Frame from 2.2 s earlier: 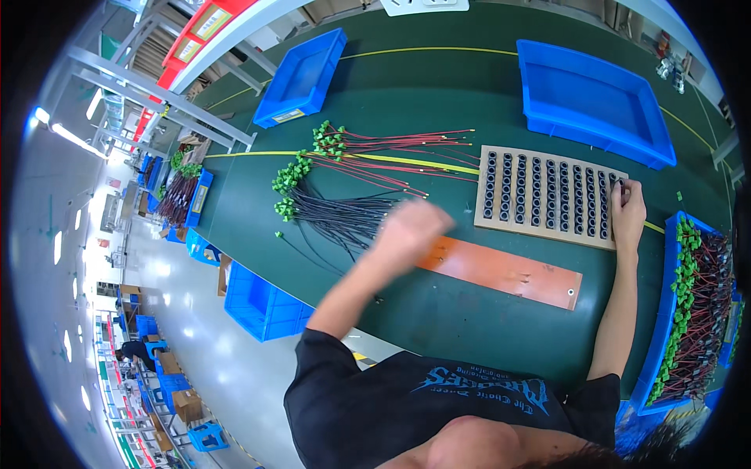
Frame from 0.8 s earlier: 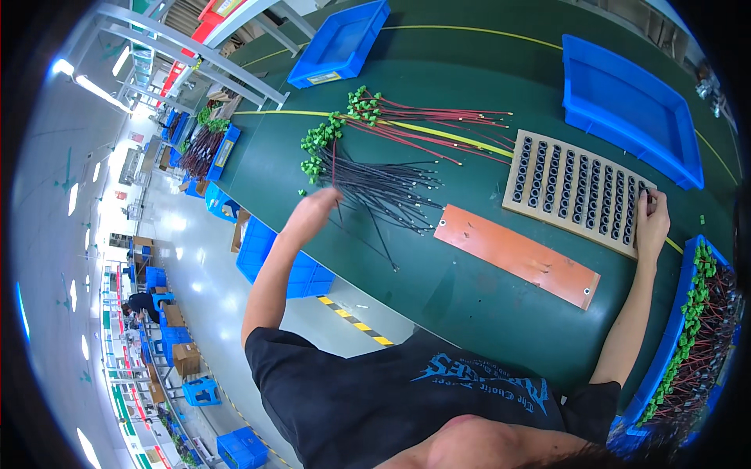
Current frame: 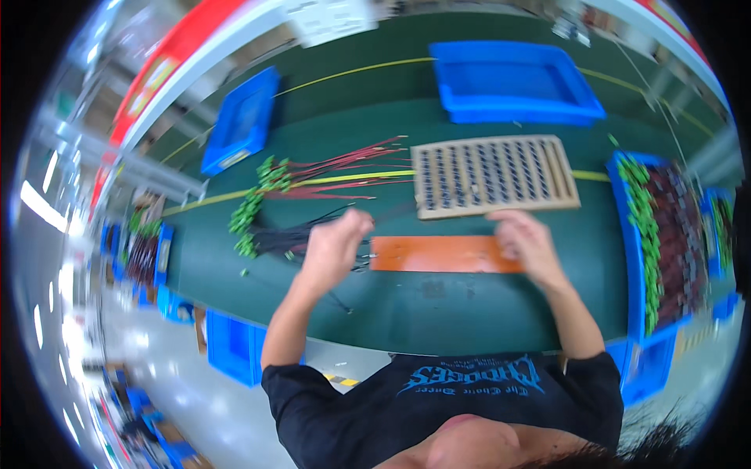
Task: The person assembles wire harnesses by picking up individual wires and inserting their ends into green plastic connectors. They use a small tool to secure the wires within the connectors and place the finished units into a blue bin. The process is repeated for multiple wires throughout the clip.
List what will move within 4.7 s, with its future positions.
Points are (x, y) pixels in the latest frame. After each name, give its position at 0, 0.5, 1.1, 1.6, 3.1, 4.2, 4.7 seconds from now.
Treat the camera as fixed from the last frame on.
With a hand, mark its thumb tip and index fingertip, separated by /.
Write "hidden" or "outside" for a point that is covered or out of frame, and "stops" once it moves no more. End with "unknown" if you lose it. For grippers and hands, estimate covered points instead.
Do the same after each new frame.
red and black wire pair with green connectors: (375, 220) (453, 260) (469, 265) (460, 249) (472, 257) stops
black cylindrical ferrite core: (541, 190) (500, 255) (511, 258) (517, 238) (488, 254) (450, 254) (448, 256)
left hand: (361, 226)/(362, 223) (446, 264)/(446, 265) (465, 267)/(465, 273) (456, 254)/(455, 256) (413, 275)/(412, 265) (387, 251)/(392, 243) (389, 252)/(394, 243)
right hand: (510, 220)/(496, 212) (502, 247)/(489, 226) (497, 257)/(497, 221) (513, 240)/(509, 222) (494, 250)/(475, 237) (458, 251)/(445, 244) (455, 252)/(444, 249)

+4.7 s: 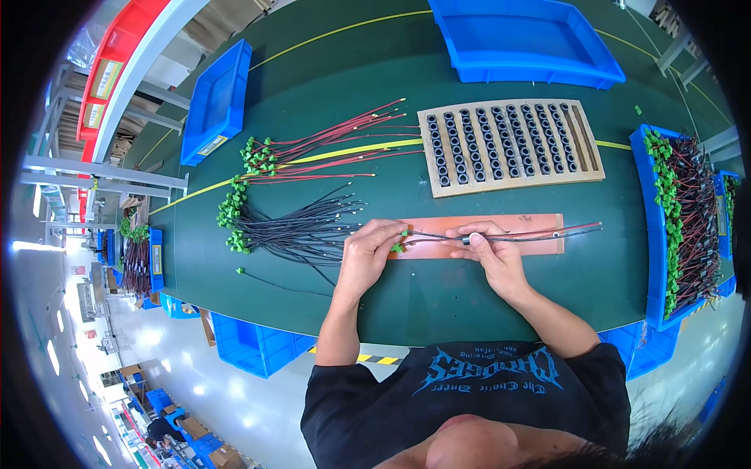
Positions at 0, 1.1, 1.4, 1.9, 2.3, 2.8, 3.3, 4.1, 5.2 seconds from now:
red and black wire pair with green connectors: (493, 238) (492, 239) (494, 234) (482, 222) (430, 211) (428, 206) (470, 207) (472, 216) (480, 230)
black cylindrical ferrite core: (466, 239) (465, 242) (467, 238) (458, 231) (456, 238) (455, 224) (455, 226) (467, 217) (491, 217)
left hand: (397, 237)/(403, 226) (405, 248)/(405, 237) (405, 245)/(405, 228) (458, 270)/(482, 252) (401, 213)/(417, 189) (359, 196)/(368, 171) (438, 205)/(438, 200) (455, 209)/(450, 206) (467, 235)/(469, 232)
right hand: (474, 235)/(461, 231) (470, 237)/(460, 235) (465, 241)/(456, 233) (450, 240)/(447, 225) (442, 245)/(439, 240) (446, 230)/(444, 223) (449, 232)/(446, 227) (486, 222)/(483, 209) (495, 218)/(497, 210)

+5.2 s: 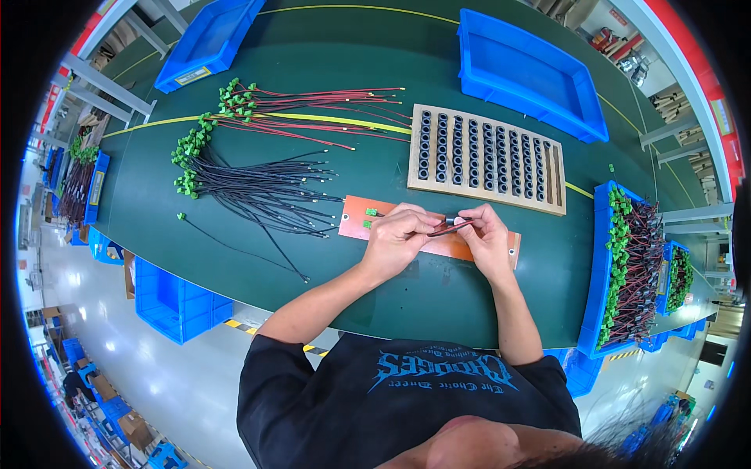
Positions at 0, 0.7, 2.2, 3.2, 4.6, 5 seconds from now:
black cylindrical ferrite core: (453, 222) (450, 225) (426, 230) (435, 229) stops
right hand: (457, 223)/(460, 217) (456, 226)/(460, 214) (495, 218)/(491, 214) (467, 223)/(460, 218) (473, 243)/(475, 240) (477, 240)/(476, 241)

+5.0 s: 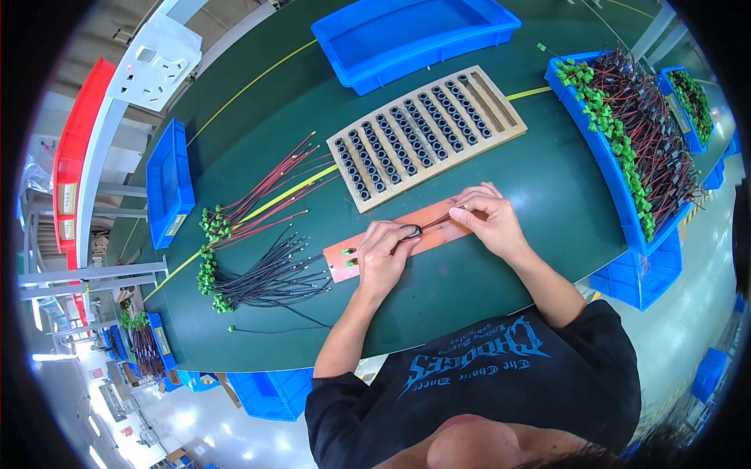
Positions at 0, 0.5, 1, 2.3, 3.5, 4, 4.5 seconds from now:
right hand: (453, 215)/(456, 214) (455, 210)/(460, 211) (464, 208)/(473, 212) (474, 202)/(482, 205) (473, 202)/(480, 204) (450, 221)/(455, 217) (450, 222)/(456, 219)

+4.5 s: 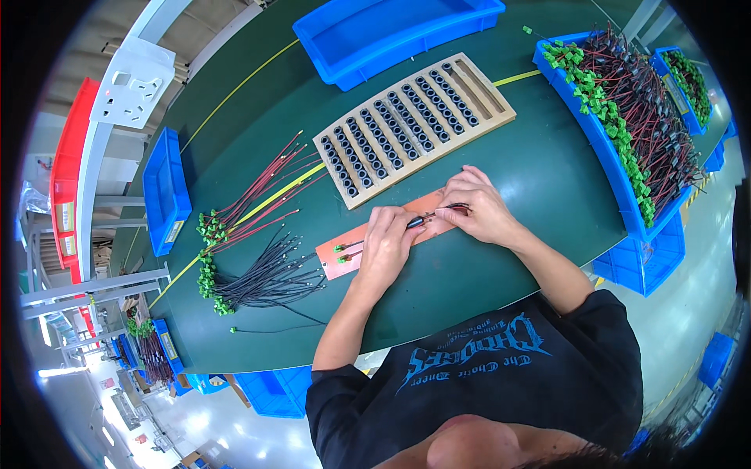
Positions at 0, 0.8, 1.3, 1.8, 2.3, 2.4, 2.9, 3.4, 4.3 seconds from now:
red and black wire pair with green connectors: (426, 217) (425, 217) (426, 217) (432, 213) (410, 226) (414, 223) (415, 222) (416, 221) (393, 217)
left hand: (420, 229)/(414, 215) (417, 229)/(414, 217) (419, 227)/(414, 216) (425, 225)/(420, 213) (410, 234)/(403, 221) (412, 231)/(408, 222) (410, 233)/(411, 225) (411, 231)/(412, 224) (395, 222)/(388, 205)
right hand: (441, 214)/(448, 211) (436, 220)/(436, 214) (441, 211)/(449, 208) (454, 204)/(457, 195) (436, 225)/(438, 209) (430, 226)/(431, 213) (441, 220)/(438, 211) (441, 215)/(438, 210) (417, 221)/(414, 211)

